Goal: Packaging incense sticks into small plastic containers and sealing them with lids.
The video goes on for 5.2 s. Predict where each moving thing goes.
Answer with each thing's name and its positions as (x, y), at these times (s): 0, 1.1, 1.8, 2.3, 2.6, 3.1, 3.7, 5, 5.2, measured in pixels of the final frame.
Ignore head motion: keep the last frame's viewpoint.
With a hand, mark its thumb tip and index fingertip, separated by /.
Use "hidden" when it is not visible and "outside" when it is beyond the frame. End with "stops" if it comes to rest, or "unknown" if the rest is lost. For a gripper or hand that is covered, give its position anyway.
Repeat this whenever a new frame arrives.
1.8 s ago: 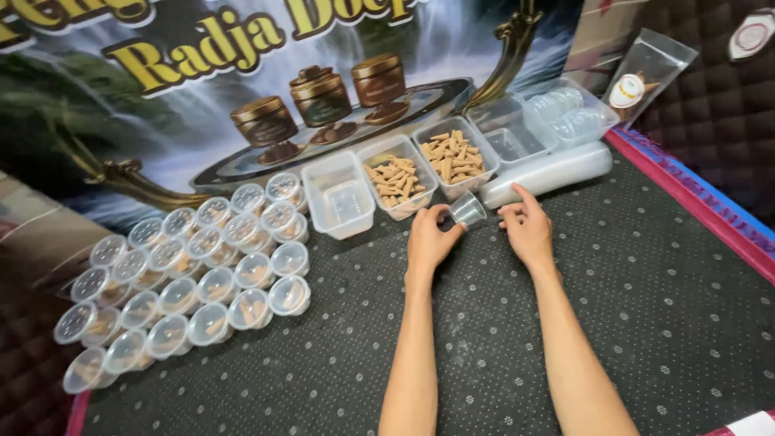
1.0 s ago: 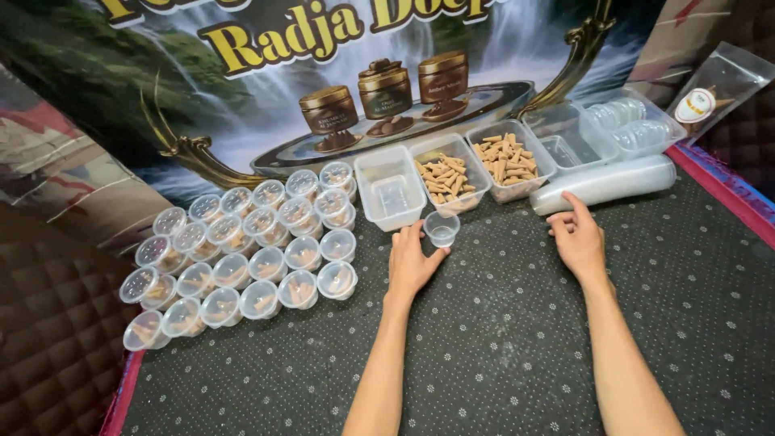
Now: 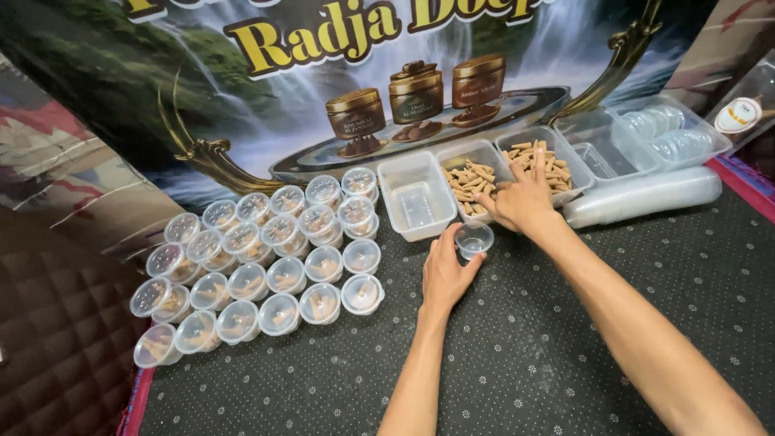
right hand: (477, 195)/(501, 202) (478, 233)/(476, 230) (470, 245)/(469, 244) (472, 241)/(468, 241) (486, 188)/(489, 191) (462, 190)/(485, 198) (469, 184)/(483, 196) (477, 241)/(476, 240) (478, 241)/(475, 240)

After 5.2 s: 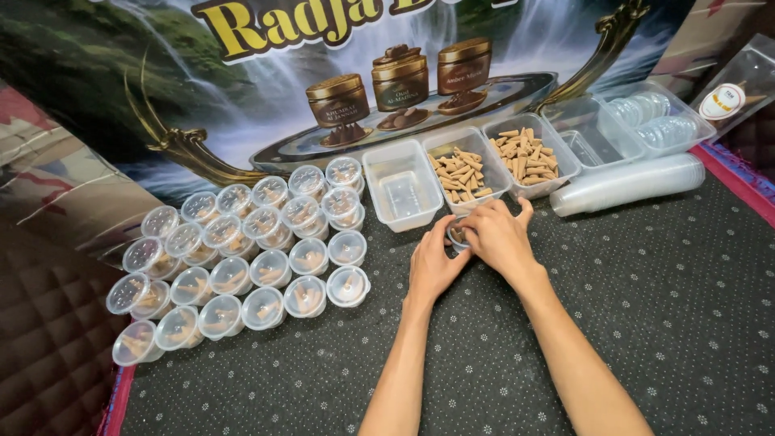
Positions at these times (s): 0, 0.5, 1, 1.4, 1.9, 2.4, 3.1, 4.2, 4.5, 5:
tan incense cone: hidden hidden hidden hidden (483, 195) (459, 230) (459, 232) (458, 228) (458, 225) hidden
right hand: (467, 230)/(464, 229) (477, 184)/(475, 184) (474, 160)/(475, 168) (472, 157)/(471, 163) (480, 207)/(473, 187) (468, 233)/(465, 232) (466, 235)/(465, 233) (472, 166)/(471, 174) (474, 168)/(474, 173) (481, 228)/(480, 223)

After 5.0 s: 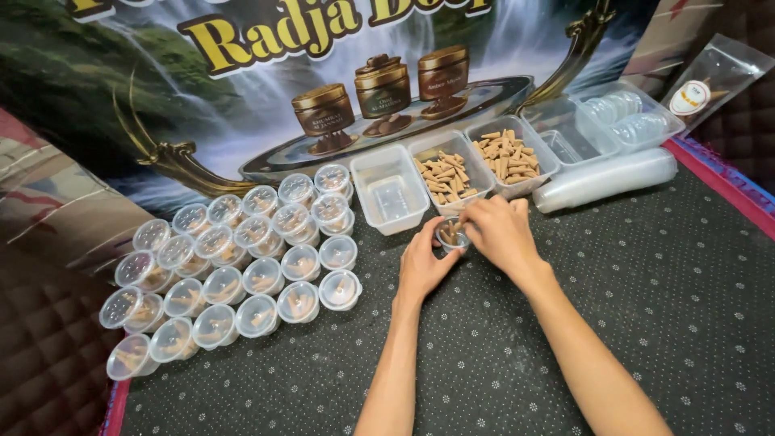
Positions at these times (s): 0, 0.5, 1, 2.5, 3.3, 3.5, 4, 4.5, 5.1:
small clear plastic cup: (452, 235) (459, 236) (549, 228) (616, 214) (612, 211) (610, 209) (522, 230) (448, 242) (448, 241)
round clear plastic lid: hidden hidden hidden hidden hidden (632, 112) (554, 217) (482, 242) (463, 261)
left hand: (463, 253)/(443, 219) (470, 255)/(454, 217) (563, 245)/(542, 206) (621, 233)/(604, 195) (617, 232)/(599, 193) (614, 229)/(597, 192) (530, 251)/(506, 214) (456, 261)/(431, 229) (458, 261)/(450, 244)
right hand: (468, 229)/(466, 224) (470, 235)/(467, 234) (559, 225)/(552, 224) (595, 111)/(594, 102) (605, 105)/(605, 106) (624, 105)/(626, 103) (567, 201)/(566, 194) (493, 228)/(492, 219) (467, 248)/(460, 238)

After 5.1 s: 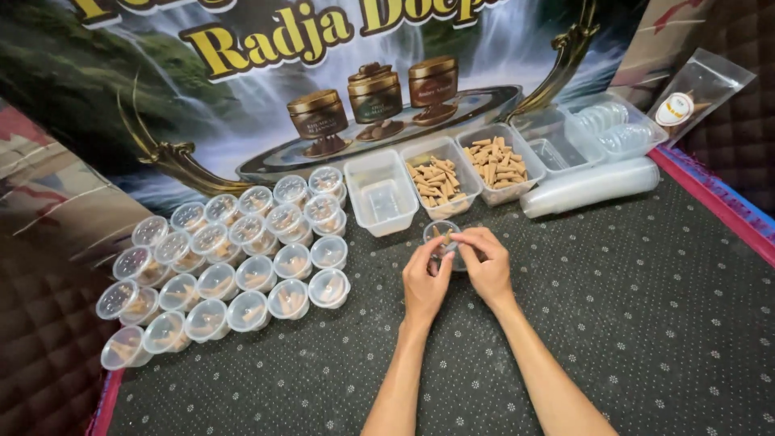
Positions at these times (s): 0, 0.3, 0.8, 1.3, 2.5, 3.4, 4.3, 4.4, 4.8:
round clear plastic lid: (455, 254) (443, 244) (454, 257) (454, 259) (458, 258) stops
left hand: (450, 254)/(444, 238) (424, 248)/(422, 243) (445, 249)/(443, 237) (442, 248)/(443, 240) (446, 247)/(445, 241) (444, 247)/(444, 240) (450, 249)/(447, 239) stops

